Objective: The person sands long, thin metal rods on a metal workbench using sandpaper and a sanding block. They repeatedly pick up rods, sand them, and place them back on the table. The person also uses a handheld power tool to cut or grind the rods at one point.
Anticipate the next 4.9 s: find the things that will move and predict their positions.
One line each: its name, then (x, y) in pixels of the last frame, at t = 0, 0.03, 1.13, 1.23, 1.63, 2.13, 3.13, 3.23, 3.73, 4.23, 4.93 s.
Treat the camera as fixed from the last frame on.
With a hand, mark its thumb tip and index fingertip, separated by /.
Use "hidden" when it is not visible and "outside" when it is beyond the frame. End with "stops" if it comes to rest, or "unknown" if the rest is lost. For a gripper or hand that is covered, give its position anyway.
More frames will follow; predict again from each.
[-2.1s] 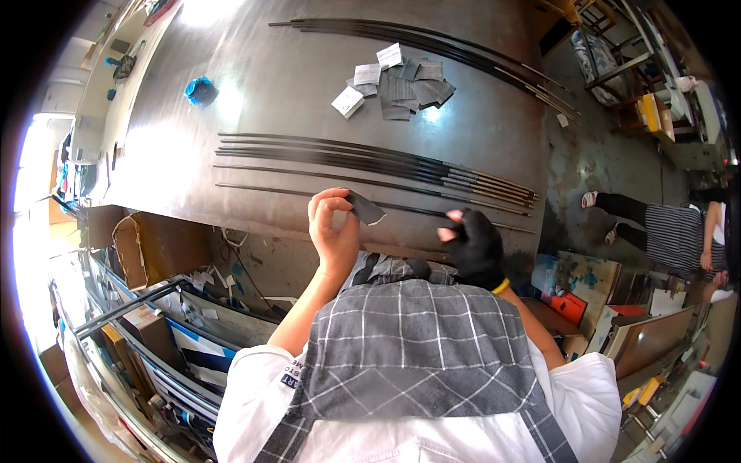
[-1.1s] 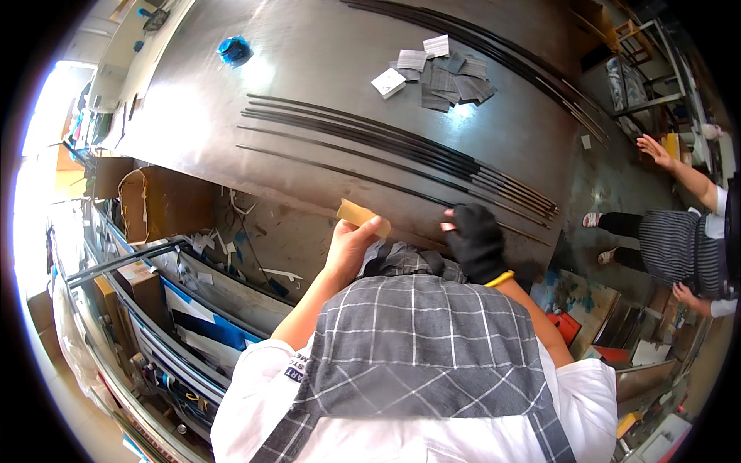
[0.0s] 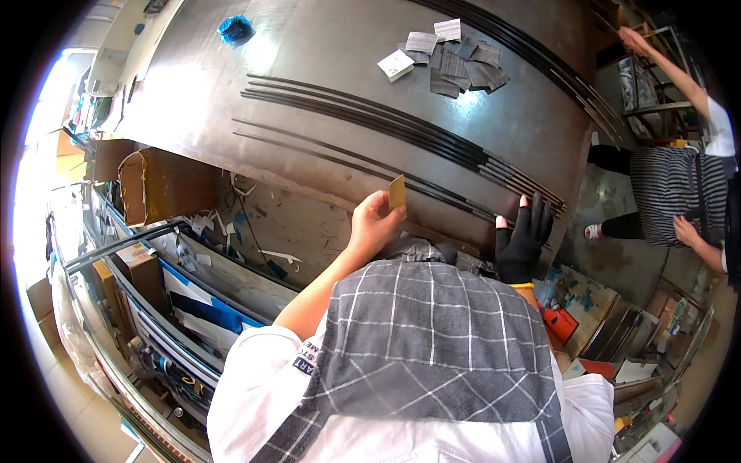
tan and gray sandpaper strip: (397, 192) (398, 192) (342, 159) (350, 157) (284, 135) (294, 134) (308, 161) (304, 159) (310, 160) stops
large bundle of thin dark rods: (411, 133) (410, 133) (406, 142) (406, 142) (400, 140) (401, 141) (403, 144) (405, 144) (406, 147) (400, 148) (400, 151)
left hand: (402, 208)/(398, 203) (402, 207)/(398, 203) (356, 170)/(352, 173) (356, 166)/(350, 170) (289, 142)/(283, 152) (297, 142)/(291, 151) (314, 163)/(311, 177) (312, 159)/(309, 174) (317, 160)/(313, 174) stops

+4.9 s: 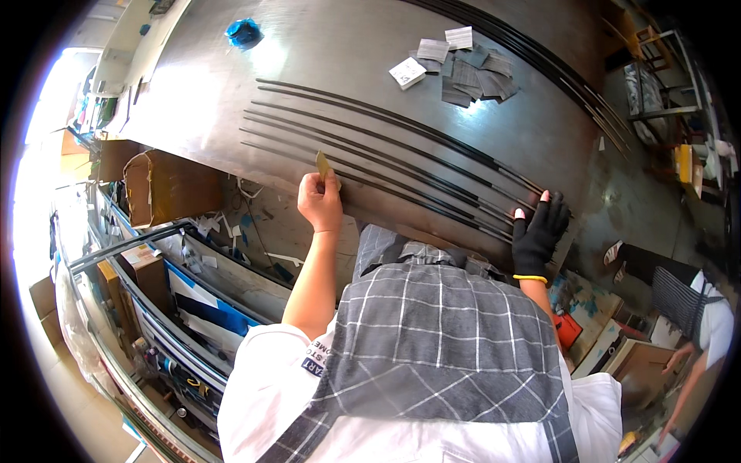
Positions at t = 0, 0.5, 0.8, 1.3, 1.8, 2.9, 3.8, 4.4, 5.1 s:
tan and gray sandpaper strip: (324, 167) (321, 167) (321, 167) (324, 167) (322, 166) (347, 65) (347, 65) hidden hidden
large bundle of thin dark rods: (411, 159) (418, 167) (415, 165) (412, 163) (413, 168) (413, 174) (390, 230) (574, 262) (655, 274)
left hand: (330, 169)/(325, 181) (327, 169)/(322, 181) (327, 169)/(322, 181) (329, 170)/(324, 181) (328, 170)/(323, 181) (348, 129)/(339, 108) (322, 164)/(370, 153) (610, 240)/(620, 246) (670, 245)/(662, 262)
right hand: (520, 211)/(548, 191) (522, 221)/(549, 201) (523, 221)/(548, 202) (526, 207)/(551, 190) (503, 224)/(533, 199) (523, 238)/(532, 243) (461, 345)/(457, 340) (517, 360)/(512, 353) (611, 354)/(605, 349)

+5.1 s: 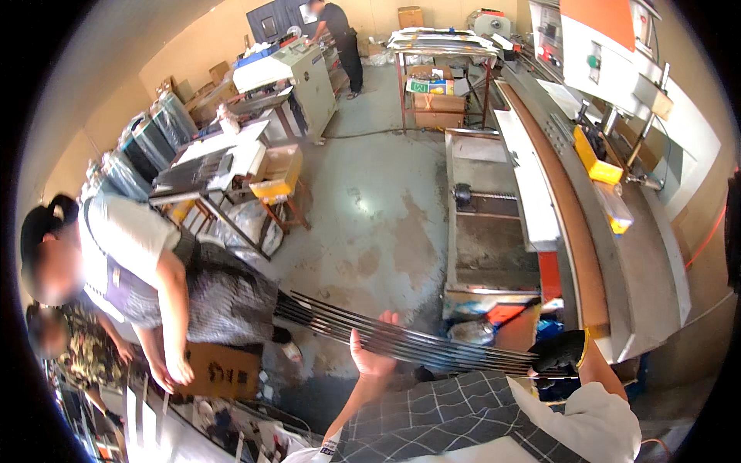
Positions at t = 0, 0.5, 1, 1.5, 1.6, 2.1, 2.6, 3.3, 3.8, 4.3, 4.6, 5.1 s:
large bundle of thin dark rods: (399, 343) (349, 199) (324, 126) (341, 75) (346, 69) (347, 57) (366, 43) (410, 33) (429, 36) (421, 28) stops
left hand: (352, 329)/(381, 314) (326, 195)/(349, 192) (297, 136)/(312, 133) (327, 74)/(339, 75) (334, 69)/(345, 70) (335, 59)/(344, 59) (361, 41)/(370, 42) (420, 32)/(422, 35) (444, 36)/(447, 41) (416, 32)/(423, 34) (388, 42)/(389, 45) (376, 66)/(375, 70)
right hand: (518, 370)/(514, 369) (455, 267)/(454, 273) (400, 158)/(400, 164) (393, 111)/(393, 116) (393, 103)/(392, 108) (384, 81)/(385, 85) (377, 71)/(379, 76) (383, 47)/(384, 52) (405, 39)/(405, 41) (388, 39)/(392, 41) (373, 53)/(375, 56) (356, 70)/(359, 75)

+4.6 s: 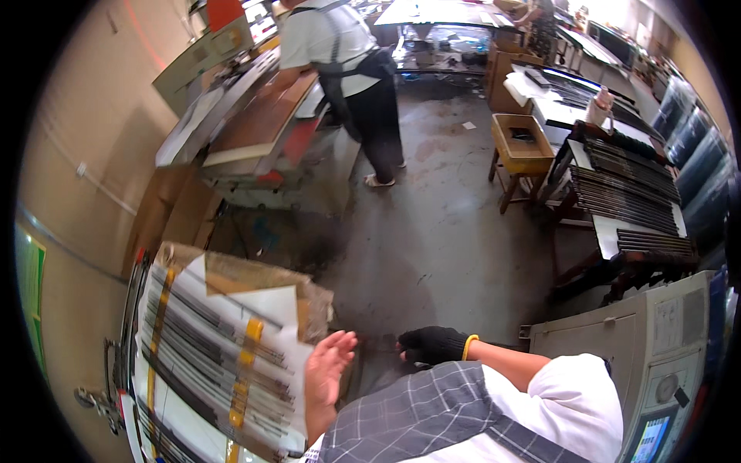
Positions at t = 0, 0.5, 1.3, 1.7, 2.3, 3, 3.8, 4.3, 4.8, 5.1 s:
small bundle of thin dark rods: hidden hidden hidden hidden (422, 0) outside (419, 8) (420, 11) (420, 11) outside
left hand: (330, 351)/(335, 334) (401, 237)/(405, 236) (481, 100)/(482, 104) (441, 57)/(442, 59) (432, 29)/(434, 31) (376, 36)/(376, 37) (370, 22)/(372, 23) (379, 18)/(381, 19) (375, 20)/(376, 22) (396, 14)/(397, 17)
right hand: (405, 356)/(402, 349) (455, 230)/(450, 235) (510, 197)/(513, 202) (465, 82)/(466, 86) (485, 86)/(489, 90) (420, 28)/(426, 22) (424, 27)/(428, 25) (420, 28)/(425, 27) (419, 25)/(424, 26) (406, 13)/(408, 14)

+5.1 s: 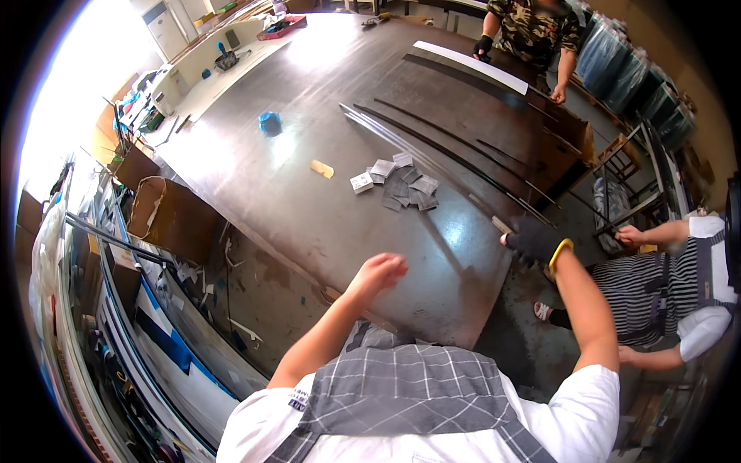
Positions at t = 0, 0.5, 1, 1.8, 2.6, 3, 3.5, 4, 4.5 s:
small bundle of thin dark rods: (438, 171) (364, 252) (363, 257) (378, 252) (379, 258) stops
single thin metal rod: hidden hidden hidden (377, 253) (377, 253) (377, 253) (372, 271) (377, 262) (382, 261)
dark square patch: hidden hidden (390, 201) (382, 202) (382, 250) (406, 291) (365, 302) (371, 310) (384, 310)
left hand: (396, 259)/(403, 260) (367, 250)/(378, 251) (366, 248)/(360, 255) (384, 209)/(376, 201) (377, 264)/(375, 262) (400, 299)/(390, 283) (362, 298)/(359, 295) (368, 297)/(369, 302) (384, 301)/(382, 302)
right hand: (504, 243)/(510, 243) (440, 329)/(445, 326) (443, 312)/(449, 302) (451, 295)/(462, 282) (452, 247)/(464, 252) (409, 298)/(411, 309) (452, 349)/(454, 338) (443, 329)/(447, 326) (436, 329)/(446, 330)

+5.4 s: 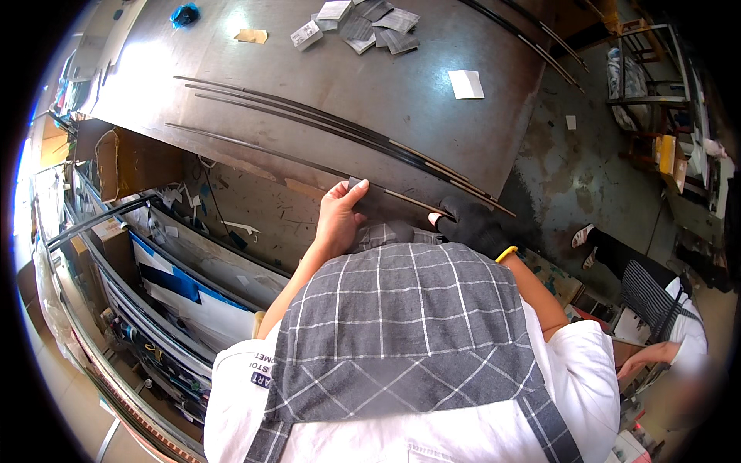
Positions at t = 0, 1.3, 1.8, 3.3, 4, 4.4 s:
dark square patch: (366, 198) (373, 201) (369, 172) hidden hidden hidden
gray square patch: (403, 43) (403, 43) (403, 43) (403, 43) (400, 44) (387, 91)
left hand: (363, 181)/(363, 185) (364, 180)/(373, 184) (318, 175)/(339, 168) (348, 178)/(359, 181) (348, 180)/(352, 198) (361, 157)/(353, 147)
right hand: (433, 218)/(443, 212) (385, 191)/(403, 197) (416, 200)/(418, 195) (407, 206)/(412, 204) (406, 48)/(423, 50) (394, 92)/(403, 103)

